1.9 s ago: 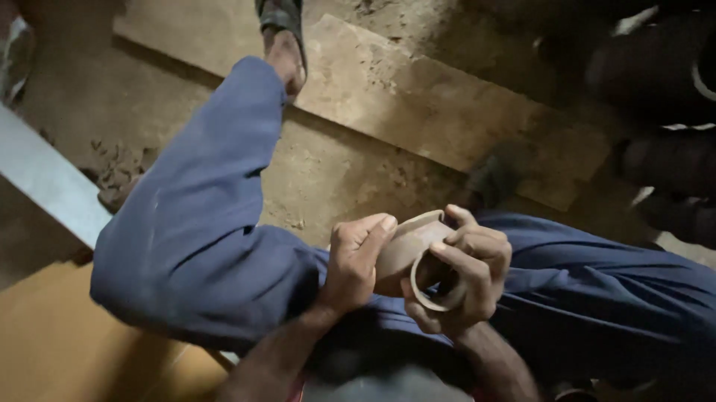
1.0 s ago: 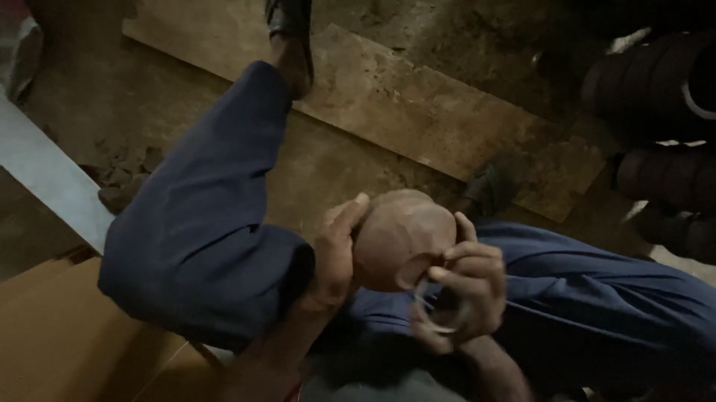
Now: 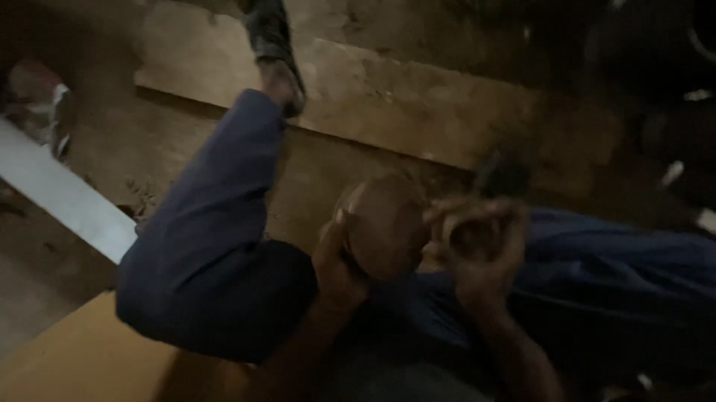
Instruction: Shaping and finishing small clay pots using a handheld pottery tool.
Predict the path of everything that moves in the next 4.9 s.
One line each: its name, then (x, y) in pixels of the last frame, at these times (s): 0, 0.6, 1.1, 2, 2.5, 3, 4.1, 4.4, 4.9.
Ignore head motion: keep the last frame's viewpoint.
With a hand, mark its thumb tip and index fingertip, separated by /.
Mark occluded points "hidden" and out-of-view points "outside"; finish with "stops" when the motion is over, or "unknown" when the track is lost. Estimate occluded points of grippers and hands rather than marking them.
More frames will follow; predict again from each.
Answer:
small reddish clay pot: (386, 227) (387, 229) (387, 221) (389, 242) (385, 227) (398, 234) (391, 245) (413, 268) (413, 250)
ring-shaped scraping tool: (473, 238) (426, 278) (447, 269) (456, 286) (461, 288) (445, 289) (447, 272) (455, 255) (476, 250)
left hand: (344, 218)/(354, 220) (333, 213)/(374, 199) (330, 214)/(368, 200) (333, 228)/(370, 215) (327, 223)/(359, 203) (343, 218)/(379, 202) (395, 287)/(390, 253) (429, 326)/(420, 264) (371, 217)/(400, 209)
right hand: (437, 234)/(471, 199) (406, 289)/(427, 247) (410, 280)/(464, 249) (410, 294)/(453, 256) (422, 289)/(462, 261) (415, 299)/(446, 257) (438, 290)/(444, 249) (480, 246)/(450, 227) (467, 248)/(472, 223)

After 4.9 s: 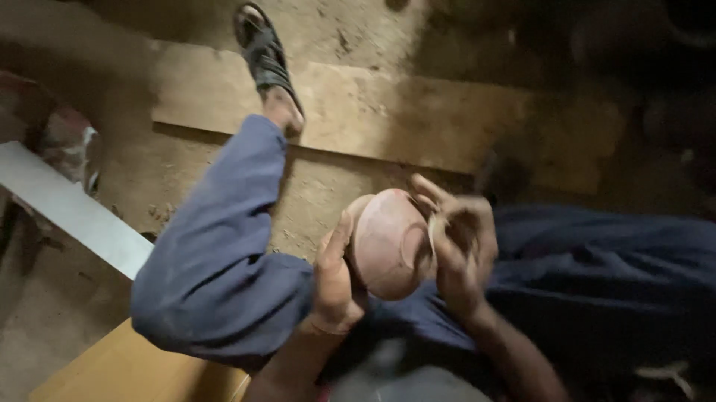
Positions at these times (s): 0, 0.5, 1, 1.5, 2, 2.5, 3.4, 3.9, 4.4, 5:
small reddish clay pot: (388, 243) (376, 232) (378, 247) (406, 272) (380, 225) (382, 236) (395, 237) (391, 232) (389, 222) (380, 213)
ring-shaped scraping tool: (446, 237) (414, 282) (431, 275) (431, 220) (431, 271) (427, 270) (484, 203) (459, 190) (426, 203) (433, 250)
left hand: (345, 215)/(377, 205) (324, 229)/(358, 203) (349, 271)/(363, 255) (413, 346)/(405, 306) (330, 215)/(366, 195) (345, 254)/(365, 242) (342, 240)/(363, 229) (350, 211)/(375, 201) (393, 224)/(400, 217) (378, 218)/(379, 246)
right hand: (436, 235)/(442, 211) (385, 296)/(419, 251) (415, 298)/(427, 246) (457, 212)/(421, 205) (410, 294)/(433, 239) (414, 288)/(426, 238) (455, 203)/(493, 175) (438, 199)/(453, 166) (425, 199)/(409, 203) (406, 253)/(444, 222)

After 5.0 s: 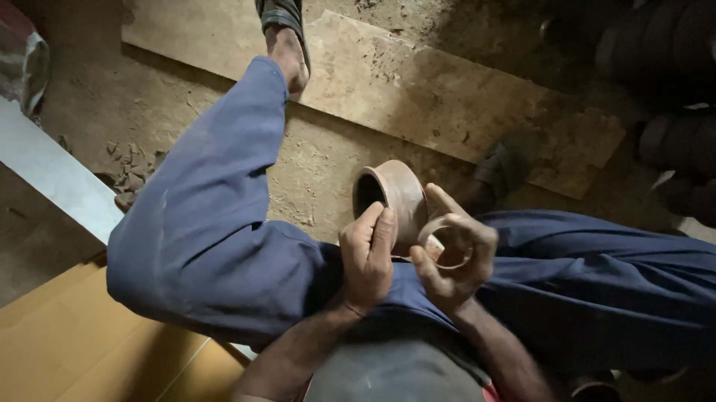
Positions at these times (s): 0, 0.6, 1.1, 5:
small reddish clay pot: (390, 202) (387, 203) (386, 205) (528, 321)
left hand: (388, 207)/(386, 236) (397, 220)/(392, 240) (400, 229)/(394, 248) (266, 54)/(316, 47)
right hand: (416, 245)/(460, 215) (409, 250)/(444, 219) (417, 242)/(441, 210) (531, 334)/(539, 342)

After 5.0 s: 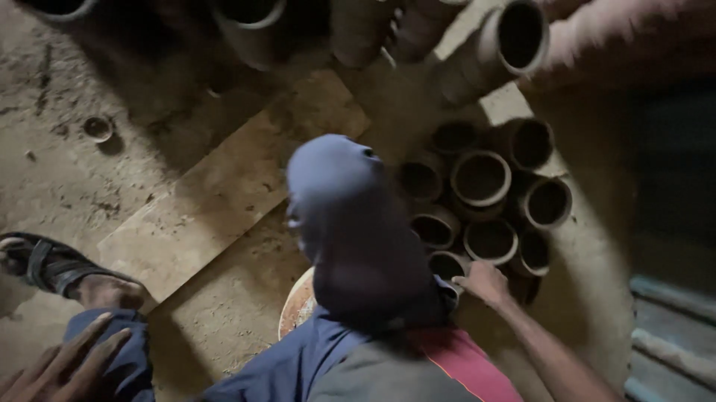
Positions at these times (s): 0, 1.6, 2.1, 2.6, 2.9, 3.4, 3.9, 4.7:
ring-shaped scraping tool: hidden hidden hidden hidden hidden (263, 234) (211, 227) (254, 244)
small brown clay pot: hidden hidden hidden hidden (309, 254) (250, 257) (223, 268) (226, 267)
left hand: (30, 390)/(66, 338) (228, 233)/(183, 229) (369, 258)/(347, 227) (267, 233)/(281, 227) (295, 259)/(297, 240) (227, 265)/(217, 246) (207, 275)/(187, 270) (220, 289)/(208, 298)

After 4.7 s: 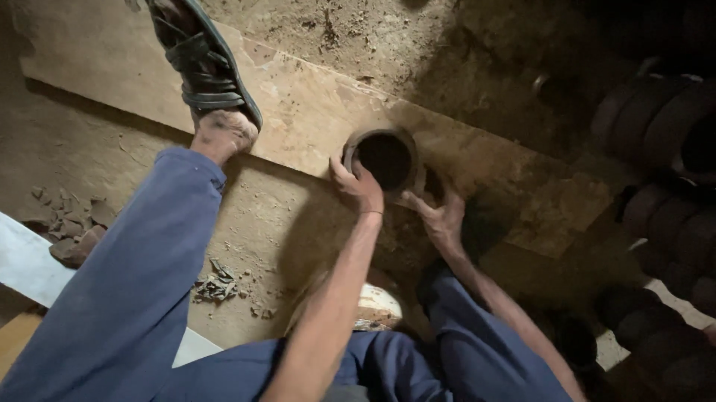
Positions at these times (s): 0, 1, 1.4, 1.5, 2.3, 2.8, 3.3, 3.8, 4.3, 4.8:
ring-shaped scraping tool: (428, 185) (425, 142) (401, 129) (405, 130) (429, 163) (395, 127) hidden hidden hidden hidden
small brown clay pot: (384, 161) (385, 160) (388, 163) (390, 161) (381, 159) (386, 155) (370, 141) (380, 151) (376, 145) (387, 140)
left hand: (355, 160)/(338, 152) (365, 142)/(382, 115) (370, 139)/(381, 118) (369, 138)/(378, 116) (364, 157)/(335, 145) (355, 161)/(358, 119) (363, 148)/(332, 136) (355, 148)/(348, 117) (363, 157)/(338, 132) (367, 140)/(335, 128)
right hand: (407, 193)/(430, 170) (407, 162)/(412, 122) (393, 148)/(395, 112) (392, 152)/(393, 117) (414, 167)/(426, 153) (389, 128)/(381, 104) (411, 144)/(413, 121) (386, 118)/(377, 105) (408, 119)/(409, 101) (419, 120)/(423, 102)

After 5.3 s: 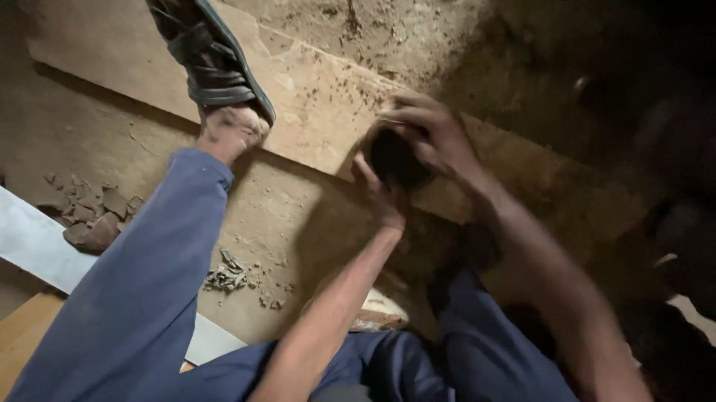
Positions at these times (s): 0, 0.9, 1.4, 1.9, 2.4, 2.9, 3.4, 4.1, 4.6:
ring-shaped scraping tool: hidden hidden (401, 98) (385, 144) (389, 149) (393, 153) (439, 203) (413, 145) (428, 140)
small brown clay pot: (399, 154) (393, 156) (397, 159) (407, 174) (400, 172) (397, 187) (394, 176) (398, 177) (399, 168)
left hand: (391, 160)/(361, 145) (377, 166)/(353, 142) (386, 164)/(360, 145) (383, 153)/(373, 132) (370, 173)/(343, 165) (377, 152)/(381, 136) (364, 175)/(352, 166) (384, 148)/(397, 124) (376, 149)/(388, 121)
right hand: (403, 130)/(390, 116) (418, 141)/(418, 119) (388, 119)/(387, 97) (386, 171)/(373, 131) (434, 217)/(449, 200) (389, 178)/(381, 135) (419, 212)/(441, 182) (408, 171)/(402, 127) (417, 163)/(423, 122)

